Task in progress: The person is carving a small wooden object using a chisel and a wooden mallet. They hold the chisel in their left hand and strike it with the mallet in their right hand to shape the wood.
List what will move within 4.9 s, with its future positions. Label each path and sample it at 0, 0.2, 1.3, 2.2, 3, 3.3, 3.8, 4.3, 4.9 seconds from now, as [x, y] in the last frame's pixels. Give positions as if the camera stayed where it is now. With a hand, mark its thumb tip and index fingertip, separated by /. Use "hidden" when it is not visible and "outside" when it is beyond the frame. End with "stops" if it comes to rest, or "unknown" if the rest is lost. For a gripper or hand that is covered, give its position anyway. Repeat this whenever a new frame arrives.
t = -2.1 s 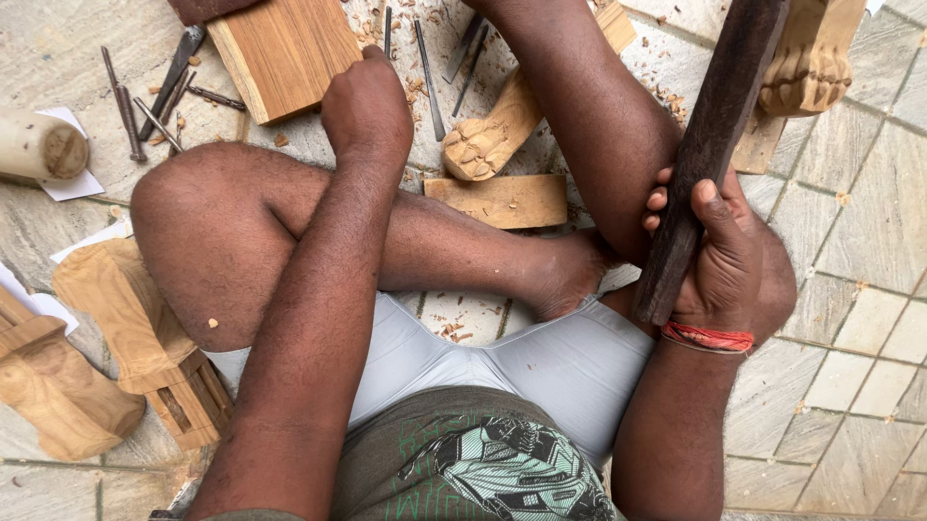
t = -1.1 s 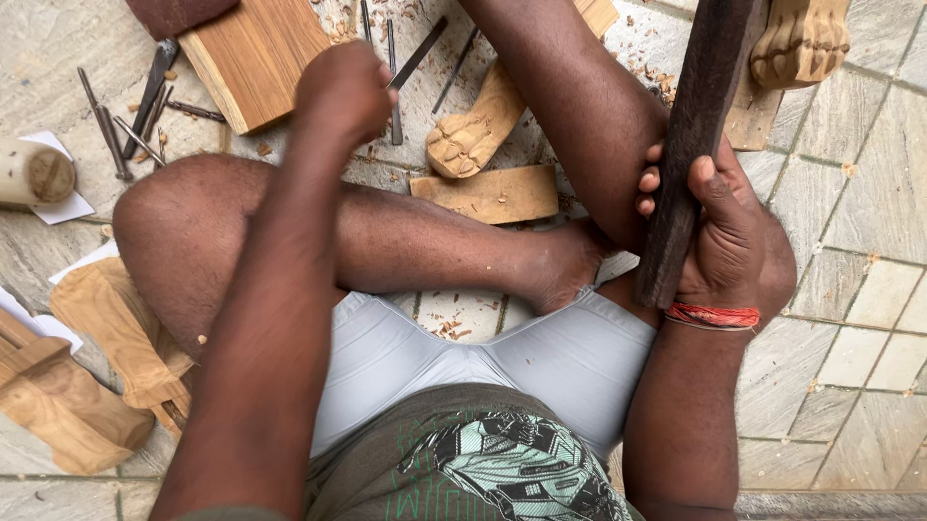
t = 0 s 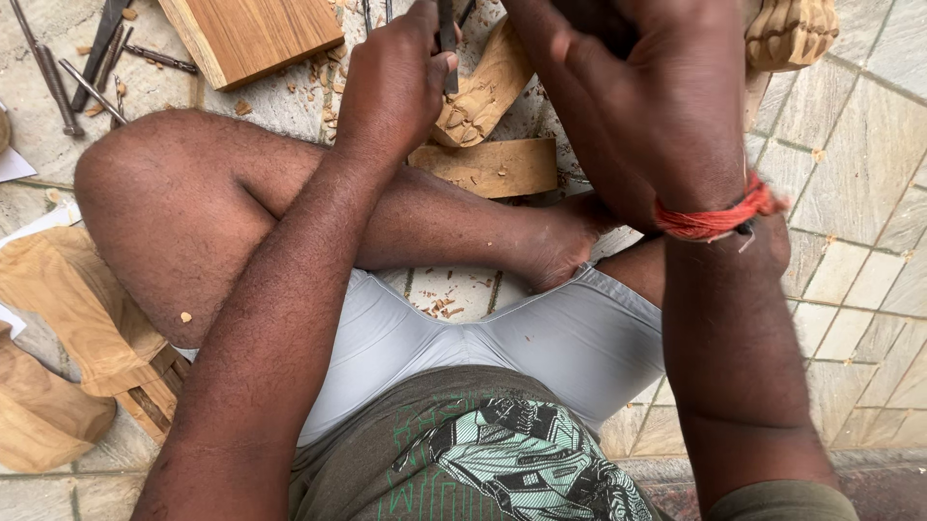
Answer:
dark wooden mallet: [597, 22] [649, 27] [666, 63] [697, 36] [595, 54] [567, 45] [737, 53] [749, 86] [723, 83]
flat steel chisel: [448, 36] [449, 41] [431, 32] [455, 53] [454, 48] [444, 50] [351, 9] outside outside
left hand: [459, 59]/[444, 29] [459, 59]/[446, 27] [441, 33]/[426, 20] [454, 54]/[437, 51] [457, 69]/[438, 49] [453, 75]/[432, 53] [369, 36]/[351, 32] [397, 53]/[369, 32] [387, 54]/[366, 48]
right hand: [576, 45]/[576, 23] [586, 26]/[611, 24] [616, 101]/[672, 5] [633, 53]/[645, 44] [608, 83]/[600, 40] [616, 112]/[607, 28] [703, 92]/[733, 35] [762, 28]/[750, 24] [734, 25]/[723, 27]

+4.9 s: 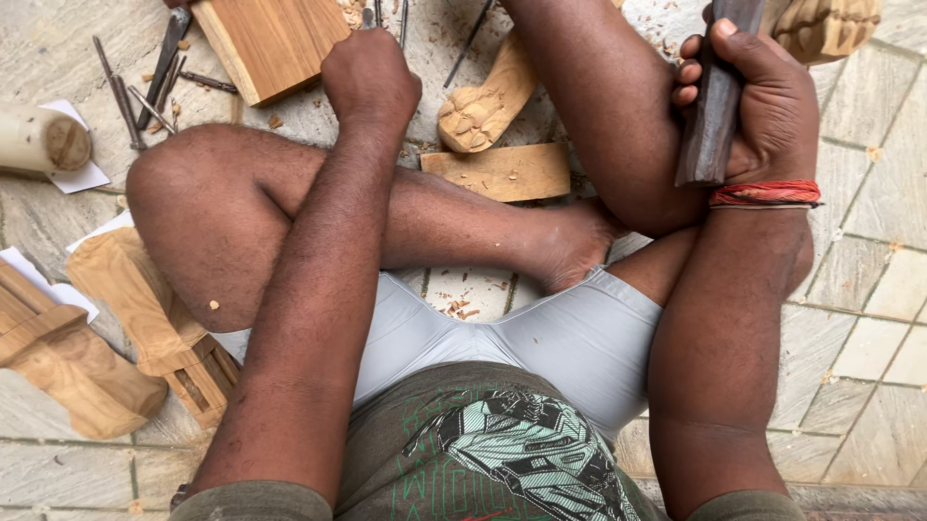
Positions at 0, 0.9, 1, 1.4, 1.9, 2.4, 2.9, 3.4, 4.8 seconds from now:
dark wooden mallet: [717, 84] [670, 116] [657, 125] [621, 81] [555, 78] [599, 79] [745, 61] [751, 35] [753, 118]
flat steel chisel: [368, 23] [438, 66] [443, 71] [448, 82] [446, 76] [443, 72] [393, 47] hidden [378, 70]
left hand: [396, 73]/[376, 69] [445, 62]/[445, 58] [446, 69]/[436, 63] [450, 79]/[436, 74] [451, 89]/[433, 71] [446, 92]/[430, 80] [401, 55]/[382, 45] [395, 40]/[384, 41] [382, 82]/[368, 44]
right hand: [723, 25]/[715, 27] [663, 43]/[666, 47] [647, 55]/[650, 59] [580, 87]/[597, 69] [583, 84]/[582, 84] [565, 100]/[562, 74] [689, 57]/[719, 83] [713, 38]/[732, 39] [674, 36]/[693, 44]

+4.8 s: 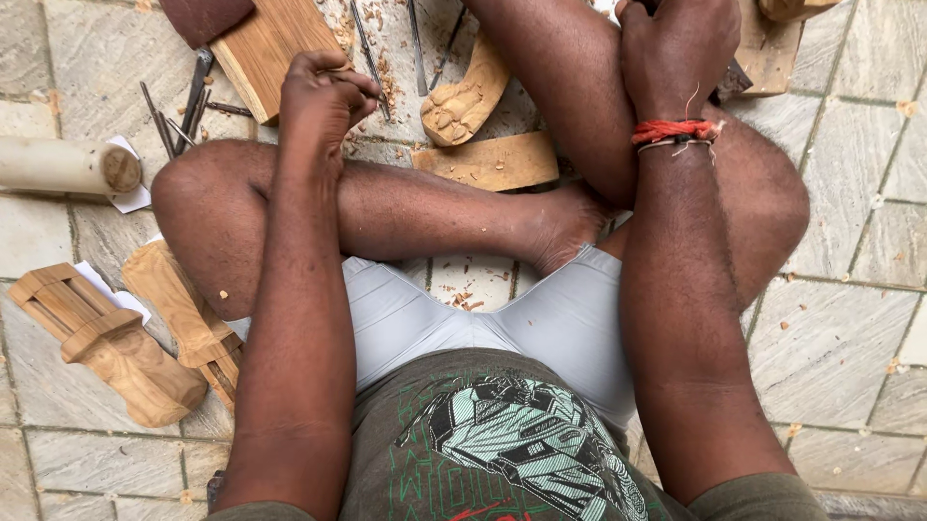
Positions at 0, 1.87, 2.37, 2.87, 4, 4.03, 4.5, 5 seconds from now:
dark wooden mallet: [729, 75] hidden [333, 93] [346, 92] [345, 117] [347, 118] [356, 116] [366, 114]
flat steel chisel: [355, 84] [407, 99] [393, 105] [395, 107] hidden hidden hidden hidden
left hand: [360, 94]/[343, 63] [398, 94]/[390, 109] [399, 97]/[393, 109] [402, 98]/[401, 106] [398, 110]/[393, 112] [399, 110]/[392, 113] [405, 115]/[396, 118] [408, 113]/[400, 112]

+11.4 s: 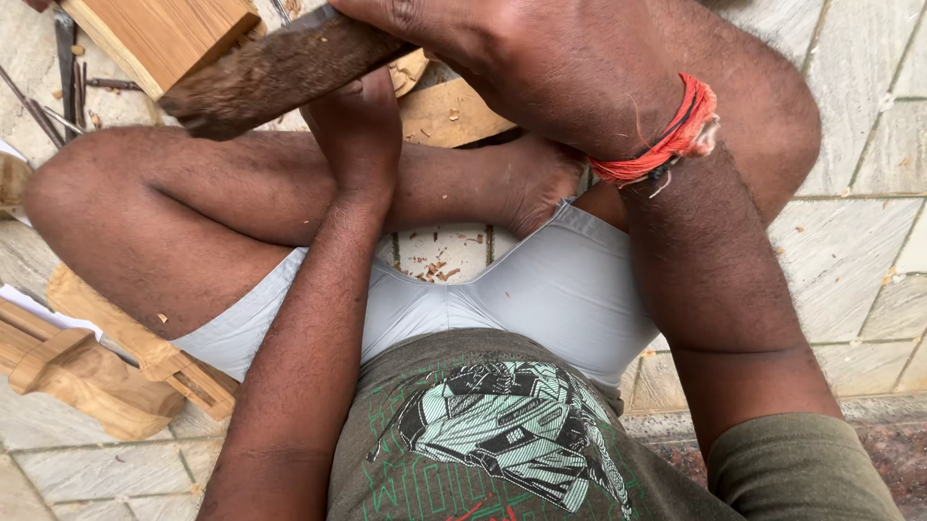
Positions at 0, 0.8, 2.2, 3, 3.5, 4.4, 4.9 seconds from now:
dark wooden mallet: hidden [325, 1] [362, 70] [376, 70] [364, 97] outside [290, 57]
left hand: [373, 63]/[347, 58] [332, 59]/[332, 50] [352, 74]/[358, 69] [352, 76]/[355, 70] [355, 75]/[356, 68] [326, 51]/[324, 37] [357, 60]/[349, 63]

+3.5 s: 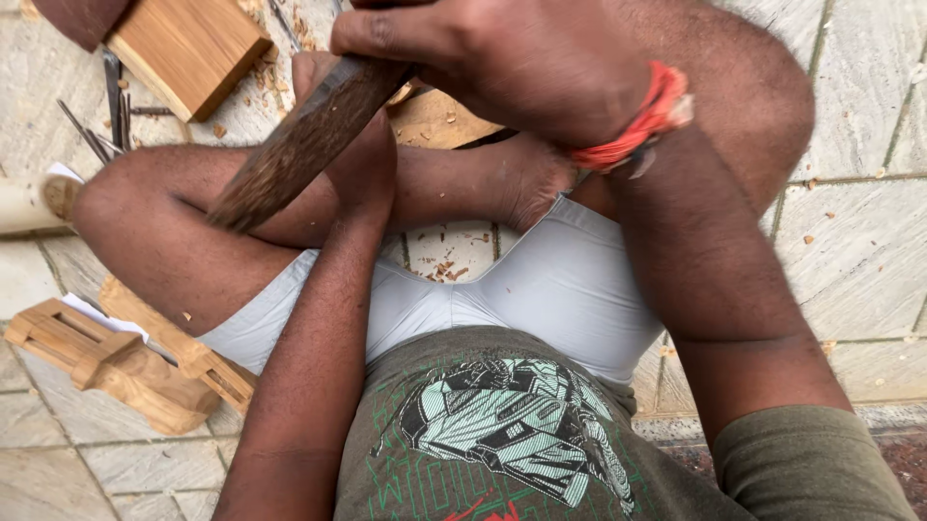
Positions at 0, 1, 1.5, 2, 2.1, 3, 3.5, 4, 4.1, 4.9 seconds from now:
dark wooden mallet: [330, 116] outside [263, 88] [246, 88] [264, 81] outside outside outside outside outside
flat steel chisel: hidden [316, 92] hidden hidden hidden [231, 31] hidden hidden hidden hidden
left hand: [357, 92]/[358, 86] [327, 73]/[326, 61] [355, 78]/[349, 82] [354, 68]/[352, 72] [353, 67]/[353, 71] [272, 74]/[249, 30] [297, 85]/[296, 68] [308, 88]/[307, 83] [310, 86]/[307, 80] [331, 115]/[326, 122]
right hand: [390, 68]/[346, 45] [454, 24]/[438, 10] [393, 73]/[315, 38] [390, 63]/[311, 34] [385, 65]/[310, 34] outside outside outside outside outside

